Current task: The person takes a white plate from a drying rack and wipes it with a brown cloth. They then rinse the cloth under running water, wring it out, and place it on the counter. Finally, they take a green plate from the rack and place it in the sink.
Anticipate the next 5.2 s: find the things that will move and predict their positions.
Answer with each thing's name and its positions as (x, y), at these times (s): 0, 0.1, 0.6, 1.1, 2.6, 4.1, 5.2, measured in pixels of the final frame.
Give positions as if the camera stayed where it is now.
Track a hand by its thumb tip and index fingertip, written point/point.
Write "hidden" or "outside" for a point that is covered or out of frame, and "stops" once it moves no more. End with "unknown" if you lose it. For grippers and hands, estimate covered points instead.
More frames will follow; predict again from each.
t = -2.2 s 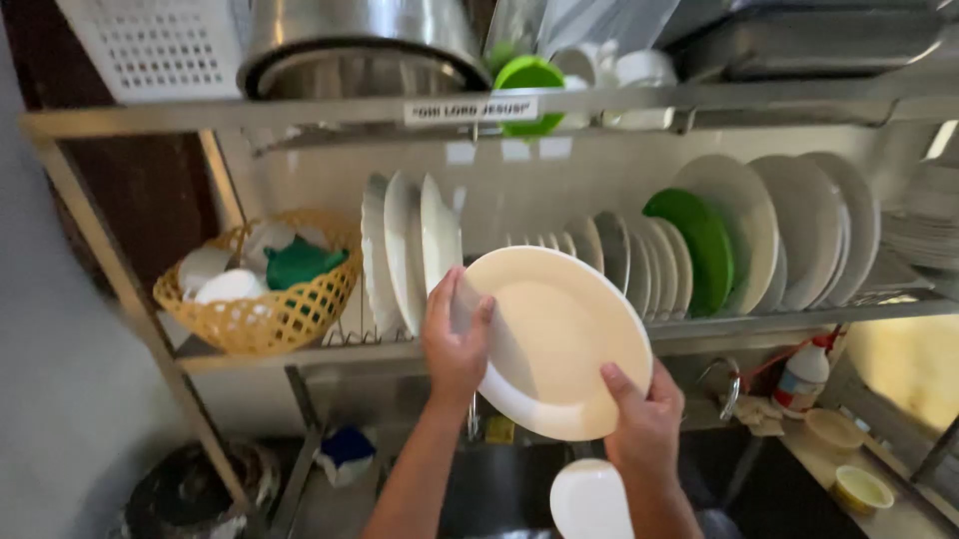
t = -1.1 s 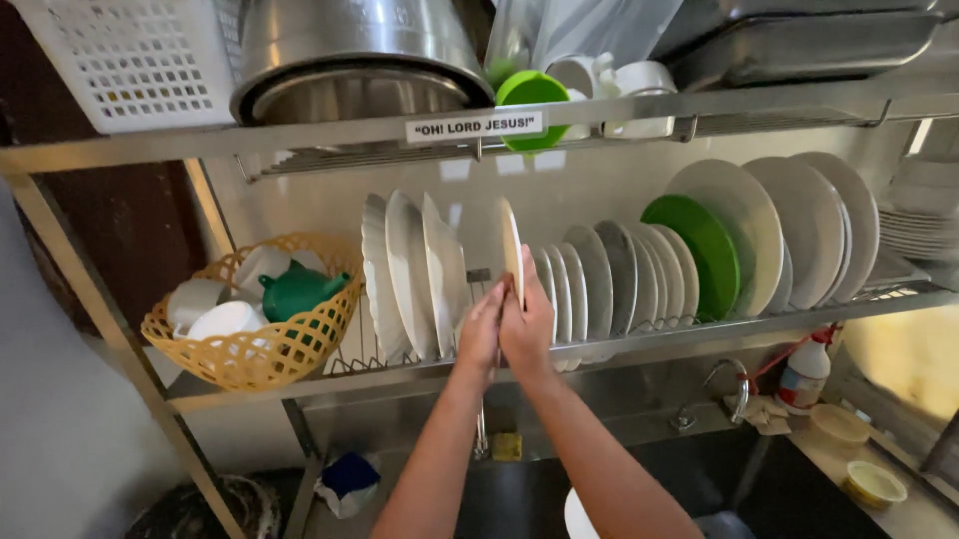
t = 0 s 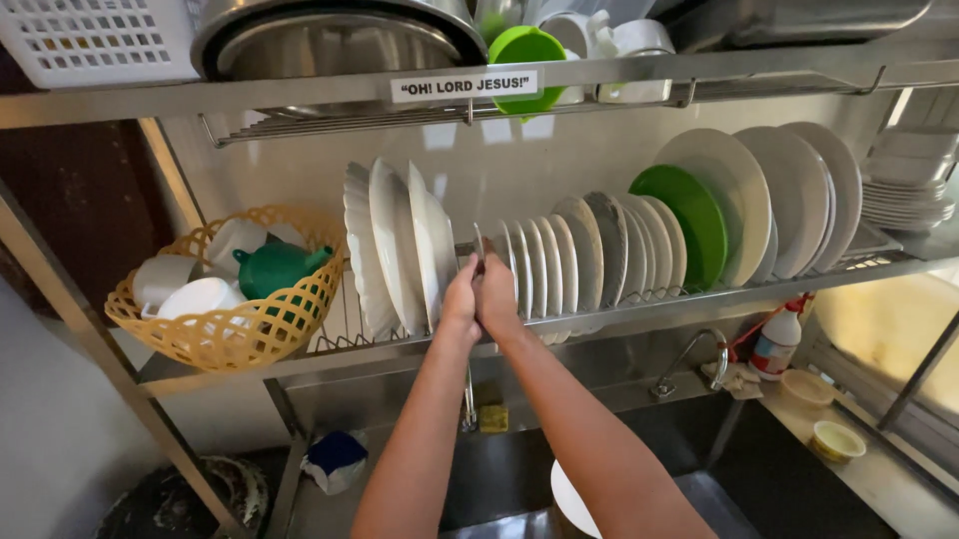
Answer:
cream-white round plate: (479, 262) (479, 264) (480, 323) stops
white round plate: (571, 499) (571, 499) (571, 499) (571, 499) (631, 437) (444, 519) (382, 518)
left hand: (474, 257)/(494, 262) (473, 260)/(493, 264) (506, 325)/(487, 297) (565, 435)/(558, 406) (599, 496)/(579, 481) outside/(412, 527) outside/(379, 519)
right hand: (478, 266)/(484, 236) (475, 268)/(487, 236) (508, 338)/(506, 307) (594, 421)/(591, 402) (654, 471)/(654, 449) outside/(486, 533) outside

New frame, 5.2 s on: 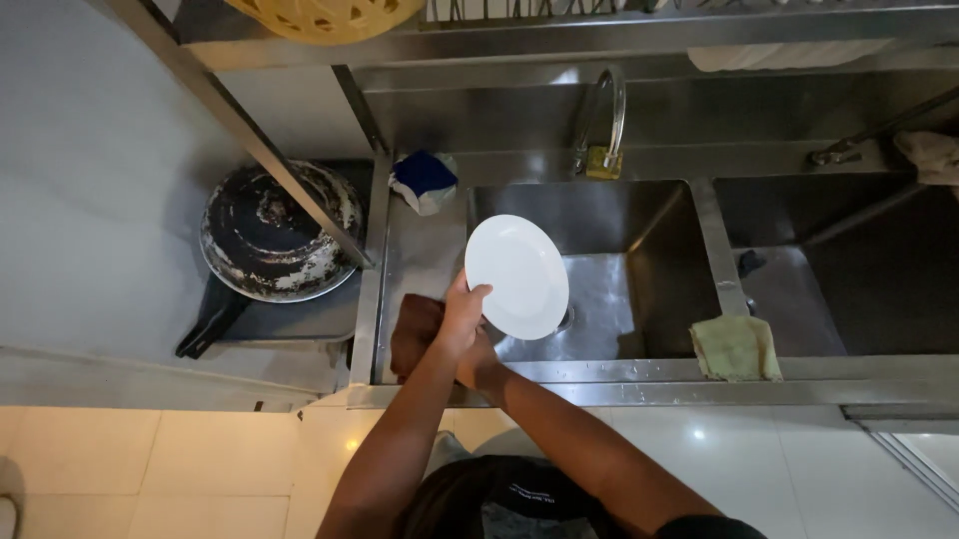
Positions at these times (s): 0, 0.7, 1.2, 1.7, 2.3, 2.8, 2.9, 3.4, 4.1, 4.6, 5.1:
white round plate: (517, 277) (498, 254) (535, 279) (564, 282) (563, 302) (556, 278) (556, 275) (554, 273) (560, 275) (568, 272) (572, 277)
brown cloth: (418, 335) (597, 300) (513, 289) (543, 280) (550, 273) (567, 261) (579, 269) (590, 266) (560, 292) (565, 290) (564, 271)
left hand: (488, 285)/(487, 263) (479, 266)/(476, 245) (490, 279)/(502, 261) (523, 290)/(534, 275) (530, 322)/(536, 280) (528, 310)/(531, 263) (527, 307)/(528, 257) (524, 307)/(520, 255) (525, 307)/(525, 267) (529, 301)/(531, 258) (530, 309)/(534, 260)
right hand: (440, 348)/(433, 326) (604, 282)/(574, 269) (523, 308)/(535, 265) (542, 306)/(547, 278) (536, 280)/(544, 234) (558, 268)/(571, 227) (572, 276)/(576, 242) (584, 260)/(601, 223) (543, 311)/(542, 270) (546, 304)/(545, 263) (547, 286)/(551, 239)

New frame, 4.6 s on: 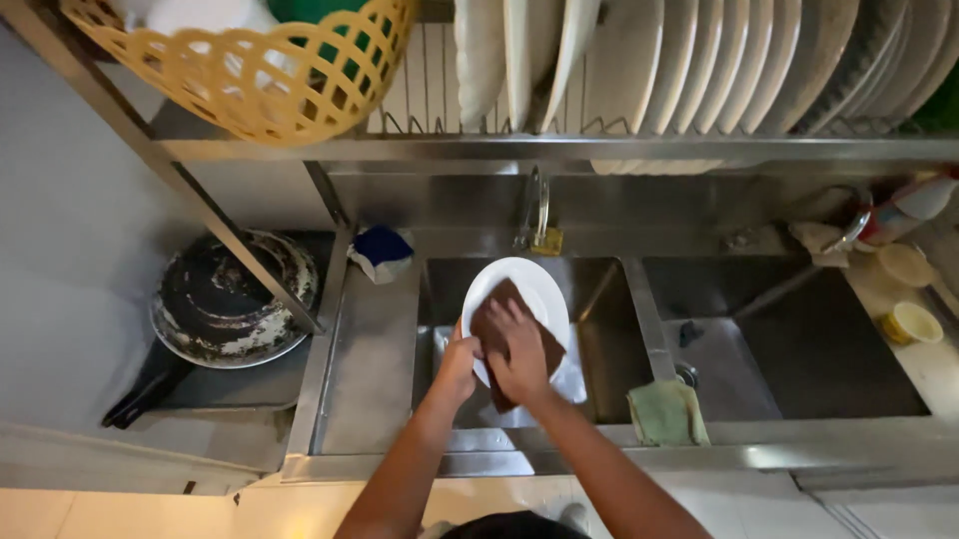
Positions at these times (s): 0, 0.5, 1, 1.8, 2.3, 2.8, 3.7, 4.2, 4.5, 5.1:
white round plate: (515, 322) (518, 326) (513, 325) (509, 323) (510, 328) (518, 343) (496, 312) (489, 315) (502, 323) (498, 338)
brown cloth: (512, 338) (511, 320) (515, 302) (521, 346) (556, 332) (553, 314) (521, 283) (527, 292) (505, 317) (548, 331)
left hand: (480, 349)/(483, 310) (480, 356)/(485, 311) (479, 353)/(479, 308) (469, 317)/(479, 311) (484, 337)/(485, 321) (483, 345)/(492, 331) (465, 340)/(473, 314) (464, 346)/(468, 316) (470, 348)/(477, 326) (465, 347)/(475, 337)
right hand: (493, 349)/(491, 311) (492, 331)/(494, 289) (496, 302)/(503, 264) (501, 352)/(506, 311) (546, 311)/(568, 292) (538, 318)/(555, 284) (497, 292)/(488, 255) (508, 304)/(499, 266) (490, 335)/(479, 295) (535, 302)/(549, 287)

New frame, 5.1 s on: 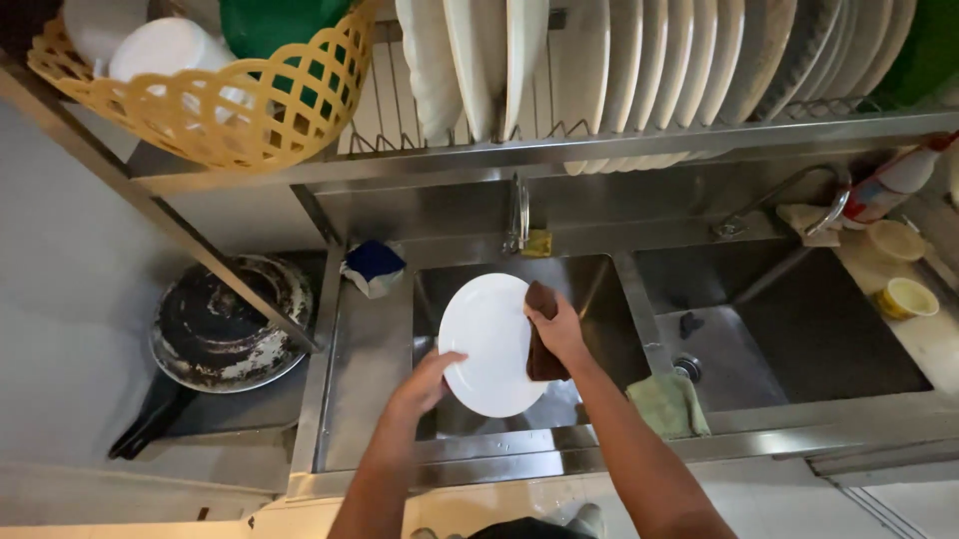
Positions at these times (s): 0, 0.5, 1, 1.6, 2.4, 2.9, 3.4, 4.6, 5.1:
white round plate: (494, 344) (492, 327) (462, 308) (491, 338) (478, 331) (477, 334) (475, 335) (478, 321) (480, 331)
brown cloth: (544, 332) (526, 341) (500, 333) (565, 319) (530, 337) (517, 359) (485, 366) (502, 358) (493, 356)
left hand: (463, 356)/(472, 345) (460, 351)/(469, 328) (435, 344)/(440, 324) (444, 362)/(468, 335) (422, 324)/(465, 316) (436, 342)/(453, 319) (417, 333)/(459, 321) (458, 350)/(464, 325) (457, 359)/(465, 334)
right hand: (528, 305)/(541, 289) (501, 365)/(496, 322) (492, 355)/(483, 312) (542, 301)/(536, 284) (522, 340)/(519, 309) (506, 385)/(485, 352) (456, 380)/(434, 341) (472, 344)/(464, 310) (468, 350)/(460, 313)

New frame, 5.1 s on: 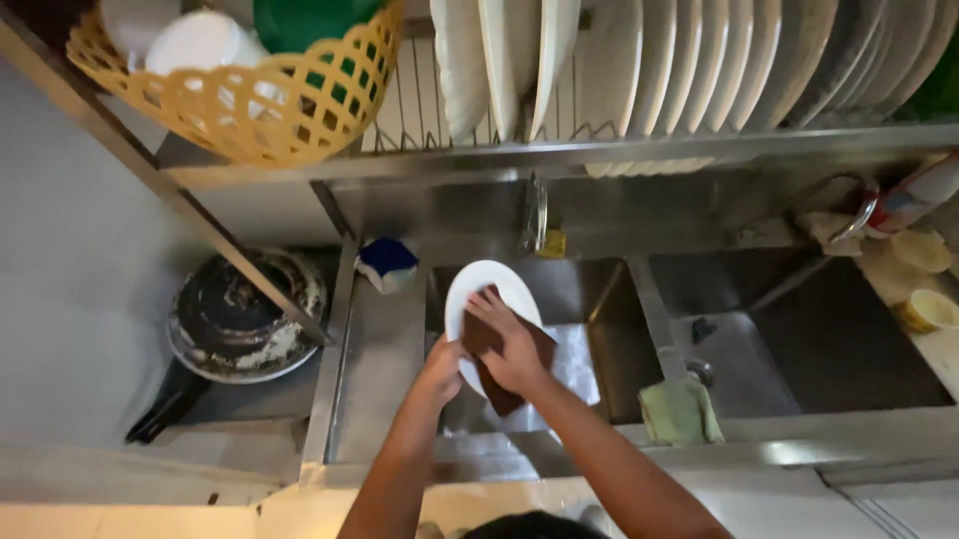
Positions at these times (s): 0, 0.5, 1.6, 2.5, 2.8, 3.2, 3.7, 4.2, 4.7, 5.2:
white round plate: (493, 326) (508, 341) (502, 337) (507, 346) (495, 339) (492, 315) (481, 331) (503, 332) (513, 355) (499, 334)
brown cloth: (506, 350) (521, 350) (525, 322) (489, 321) (520, 306) (503, 339) (512, 348) (481, 327) (509, 319) (536, 328)
left hand: (469, 353)/(477, 329) (480, 369)/(483, 359) (471, 365)/(482, 326) (480, 365)/(489, 341) (466, 368)/(477, 328) (473, 358)/(482, 324) (462, 344)/(468, 317) (465, 327)/(476, 310) (496, 339)/(509, 332) (457, 319)/(482, 314)
right hand: (481, 343)/(475, 306) (499, 337)/(496, 296) (510, 286)/(529, 268) (489, 334)/(495, 293) (523, 293)/(524, 272) (492, 338)/(496, 303) (512, 340)/(521, 313) (460, 327)/(467, 287) (494, 296)/(502, 277) (530, 307)/(542, 292)

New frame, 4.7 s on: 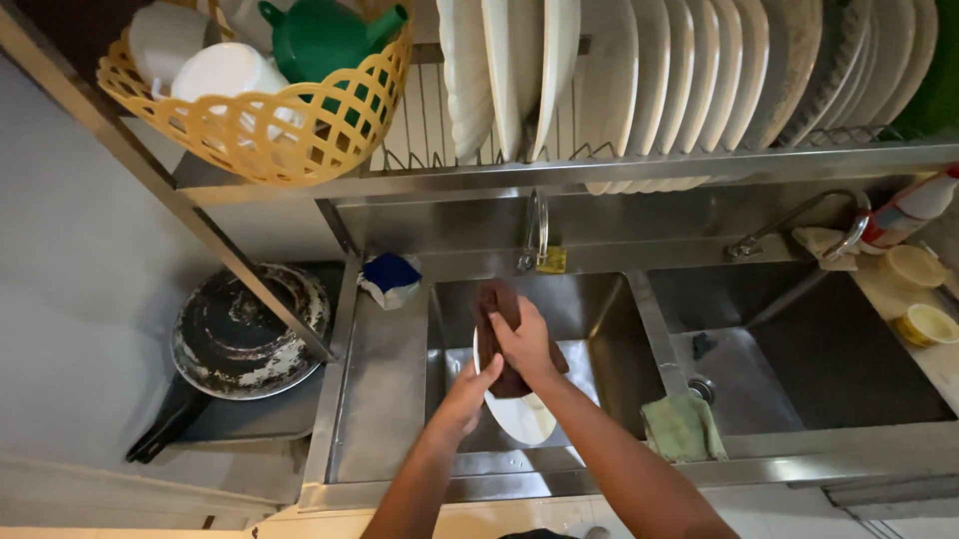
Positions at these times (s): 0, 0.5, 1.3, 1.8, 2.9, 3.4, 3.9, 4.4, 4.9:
white round plate: (514, 374) (500, 353) (502, 344) (497, 340) (505, 330) (494, 351) (506, 365) (509, 373) (465, 357)
brown cloth: (509, 338) (536, 346) (509, 361) (513, 360) (569, 341) (538, 382) (519, 353) (524, 364) (545, 382)
left hand: (497, 359)/(509, 351) (458, 338)/(482, 333) (465, 336)/(489, 332) (465, 334)/(485, 330) (462, 336)/(466, 317) (455, 343)/(480, 331) (469, 374)/(477, 342) (472, 386)/(482, 347) (438, 383)/(436, 348)
right hand: (494, 315)/(502, 296) (530, 326)/(542, 311) (485, 350)/(490, 314) (488, 351)/(491, 319) (564, 320)/(559, 296) (533, 391)/(532, 368) (489, 320)/(490, 299) (488, 335)/(495, 313) (549, 334)/(551, 330)

